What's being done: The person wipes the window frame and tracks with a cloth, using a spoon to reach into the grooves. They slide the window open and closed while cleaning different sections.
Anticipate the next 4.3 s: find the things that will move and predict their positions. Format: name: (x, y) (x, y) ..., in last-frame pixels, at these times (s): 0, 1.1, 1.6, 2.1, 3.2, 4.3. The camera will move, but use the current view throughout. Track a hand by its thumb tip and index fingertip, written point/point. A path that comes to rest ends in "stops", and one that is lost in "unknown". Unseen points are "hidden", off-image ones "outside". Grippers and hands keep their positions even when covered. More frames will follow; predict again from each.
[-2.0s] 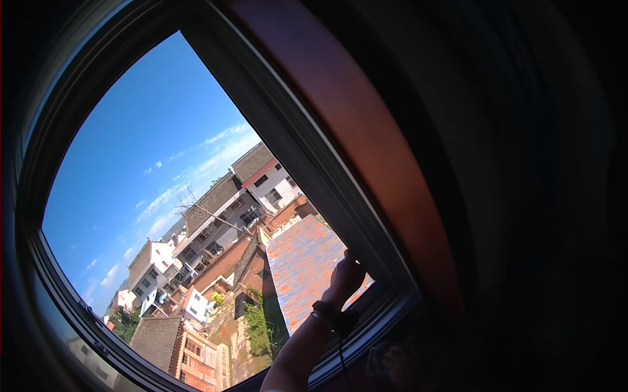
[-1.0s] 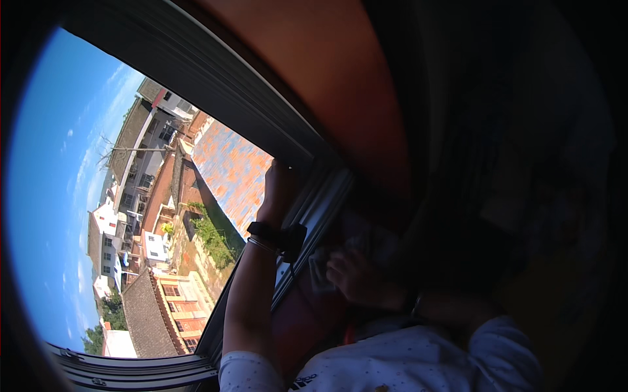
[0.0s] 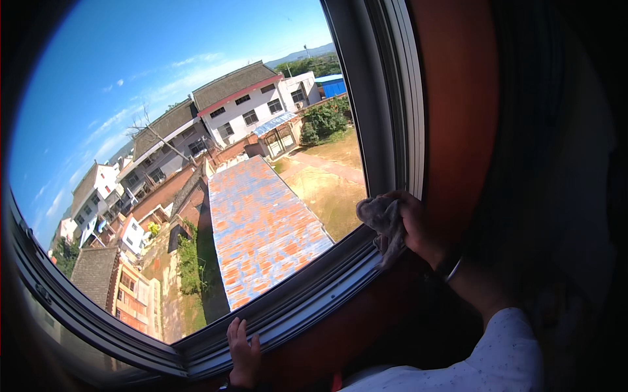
grey cleaning cloth: (383, 223) (309, 24) (119, 249) (176, 166) (83, 264) (352, 137)
left hand: (256, 334)/(243, 320) (267, 335)/(253, 325) (276, 336)/(257, 324) (277, 336)/(258, 324) (290, 327)/(266, 316) (276, 336)/(256, 323)
right hand: (390, 203)/(382, 195) (287, 43)/(293, 31) (110, 266)/(107, 258) (181, 185)/(163, 168) (79, 275)/(73, 272) (331, 149)/(331, 138)

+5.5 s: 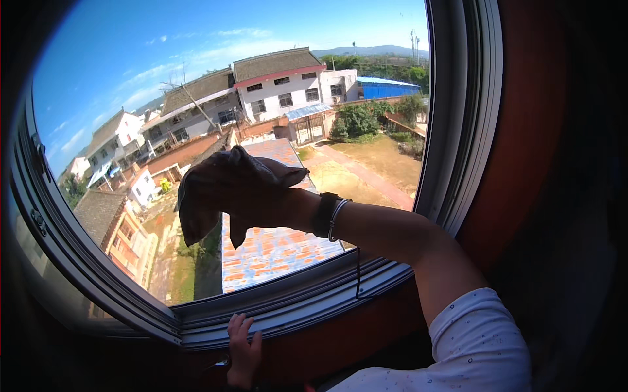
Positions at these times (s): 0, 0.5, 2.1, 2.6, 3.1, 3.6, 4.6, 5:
grey cleaning cloth: (224, 186) (379, 30) (286, 257) (402, 192) (415, 188) (406, 185) (395, 141) (318, 30)
sliding glass window sash: (235, 122) (235, 122) (235, 122) (239, 142) (237, 151) (243, 149) (181, 79) (181, 79)
left hand: (258, 332)/(252, 320) (258, 325)/(252, 313) (249, 349)/(244, 339) (262, 342)/(260, 332) (261, 335)/(258, 323) (277, 307)/(270, 288) (318, 293)/(297, 274) (316, 286)/(300, 266)
right hand: (221, 221)/(194, 195) (356, 27)/(362, 21) (281, 262)/(268, 264) (406, 191)/(404, 174) (419, 147)/(416, 146) (402, 151)/(398, 148) (383, 91)/(371, 102) (356, 14)/(331, 23)

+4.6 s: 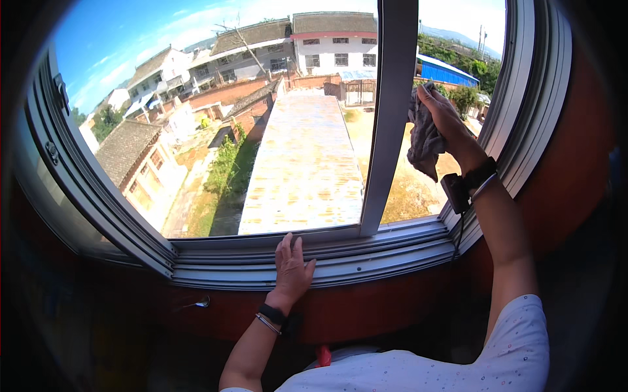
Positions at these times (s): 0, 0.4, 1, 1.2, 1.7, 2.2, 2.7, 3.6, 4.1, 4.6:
grey cleaning cloth: (425, 132) outside (323, 145) outside (285, 149) (278, 4) (263, 177) (306, 169) (223, 100) (284, 209)
left hand: (312, 259)/(298, 235) (312, 252)/(303, 229) (310, 265)/(299, 236) (311, 266)/(299, 237) (311, 271)/(298, 239) (315, 268)/(301, 237) (314, 271)/(301, 241) (308, 270)/(307, 239) (307, 271)/(305, 240) (311, 270)/(311, 240)
right hand: (423, 77)/(409, 85) outside (323, 107)/(319, 130) outside/(319, 6) (275, 101)/(260, 125) outside (255, 147)/(240, 168) (302, 151)/(278, 158) (231, 53)/(196, 94) (271, 185)/(266, 211)

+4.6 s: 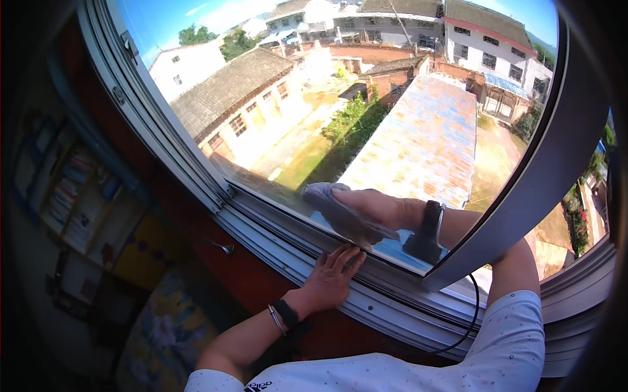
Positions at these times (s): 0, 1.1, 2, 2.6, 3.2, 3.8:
grey cleaning cloth: (341, 214) (367, 220) (409, 219) (370, 44) hidden (312, 166)
left hand: (345, 280)/(362, 253) (343, 279)/(364, 257) (347, 274)/(365, 254) (338, 266)/(349, 245) (324, 268)/(334, 246) (326, 265)/(342, 243)
right hand: (336, 183)/(324, 205) (358, 190)/(348, 212) (414, 199)/(398, 201) outside unknown

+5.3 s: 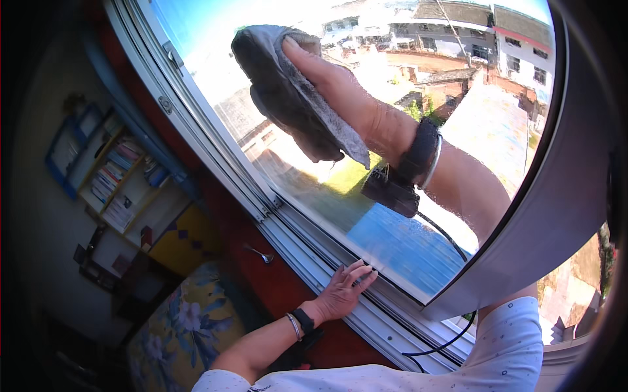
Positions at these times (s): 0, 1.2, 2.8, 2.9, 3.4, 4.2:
grey cleaning cloth: (292, 96) (484, 150) (339, 333) (327, 328) (297, 318) (289, 312)
sliding glass window sash: (348, 83) (348, 83) (348, 83) (348, 83) (386, 148) (402, 148)
left hand: (353, 288)/(376, 273) (366, 283)/(387, 265) (341, 338)/(360, 294) (329, 318)/(344, 295) (292, 312)/(304, 299) (281, 304)/(295, 294)
right hand: (291, 41)/(260, 88) (571, 95)/(537, 92) (355, 339)/(351, 314) (310, 341)/(328, 325) (443, 301)/(449, 305) (480, 319)/(484, 327)

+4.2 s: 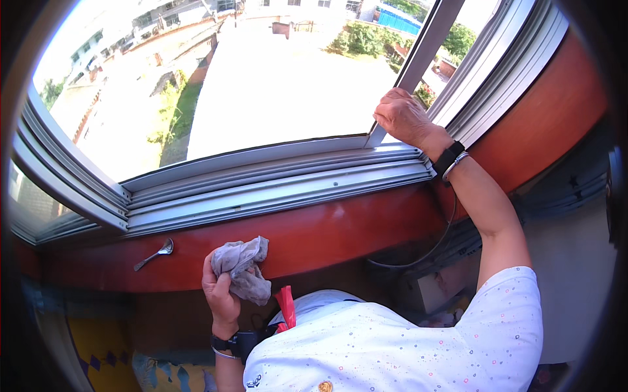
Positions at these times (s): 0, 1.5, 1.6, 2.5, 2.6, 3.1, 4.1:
sliding glass window sash: (231, 49) (254, 49) (258, 46) outside outside outside outside
left hand: (228, 271)/(227, 245) (223, 270)/(220, 246) (225, 267)/(222, 243) (225, 252)/(227, 236) (230, 243)/(233, 228) (253, 214)/(258, 205) (273, 206)/(272, 190)
right hand: (377, 112)/(383, 116) (405, 108)/(413, 116) (408, 107)/(415, 114) (378, 116)/(384, 119) (375, 113)/(380, 116) (353, 107)/(354, 108) (298, 222)/(284, 185)

